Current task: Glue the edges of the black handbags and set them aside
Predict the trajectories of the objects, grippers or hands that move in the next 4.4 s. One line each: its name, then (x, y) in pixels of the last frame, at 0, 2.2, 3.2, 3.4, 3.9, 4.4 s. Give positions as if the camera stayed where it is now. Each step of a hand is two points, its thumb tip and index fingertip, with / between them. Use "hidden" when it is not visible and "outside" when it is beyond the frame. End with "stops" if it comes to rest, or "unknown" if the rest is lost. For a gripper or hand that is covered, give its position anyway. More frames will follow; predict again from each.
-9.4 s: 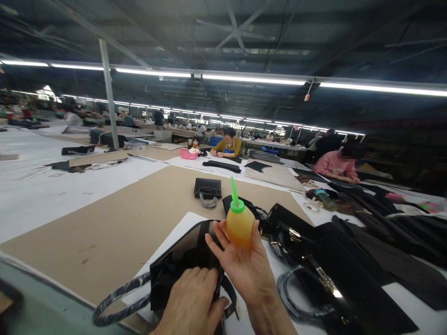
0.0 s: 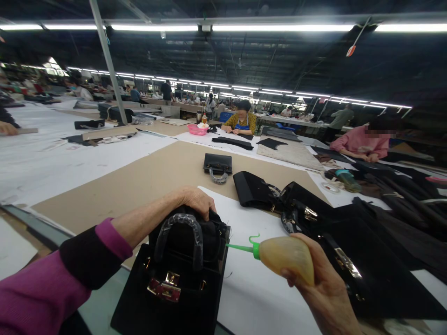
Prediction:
yellow glue bottle with green nozzle: (284, 258) (268, 324) (263, 245) (259, 238) (259, 247) (260, 245)
black handbag with wrapped handles: hidden hidden (189, 250) (191, 249) (191, 262) (191, 252)
right hand: (284, 261)/(290, 238) outside/(267, 290) (261, 247)/(270, 233) (255, 240)/(264, 226) (256, 248)/(262, 235) (256, 246)/(263, 233)

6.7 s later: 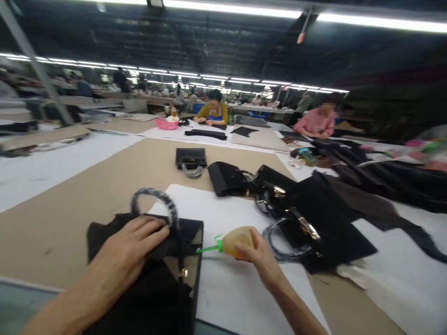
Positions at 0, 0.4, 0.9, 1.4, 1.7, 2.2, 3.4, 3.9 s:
yellow glue bottle with green nozzle: (237, 243) (233, 242) (233, 240) (233, 248) (235, 258) (236, 253) (242, 282) (242, 287)
right hand: (234, 244)/(236, 237) (233, 239)/(236, 227) (232, 240)/(236, 226) (233, 246)/(235, 233) (235, 257)/(236, 241) (234, 252)/(238, 236) (241, 280)/(244, 259) (243, 287)/(245, 265)

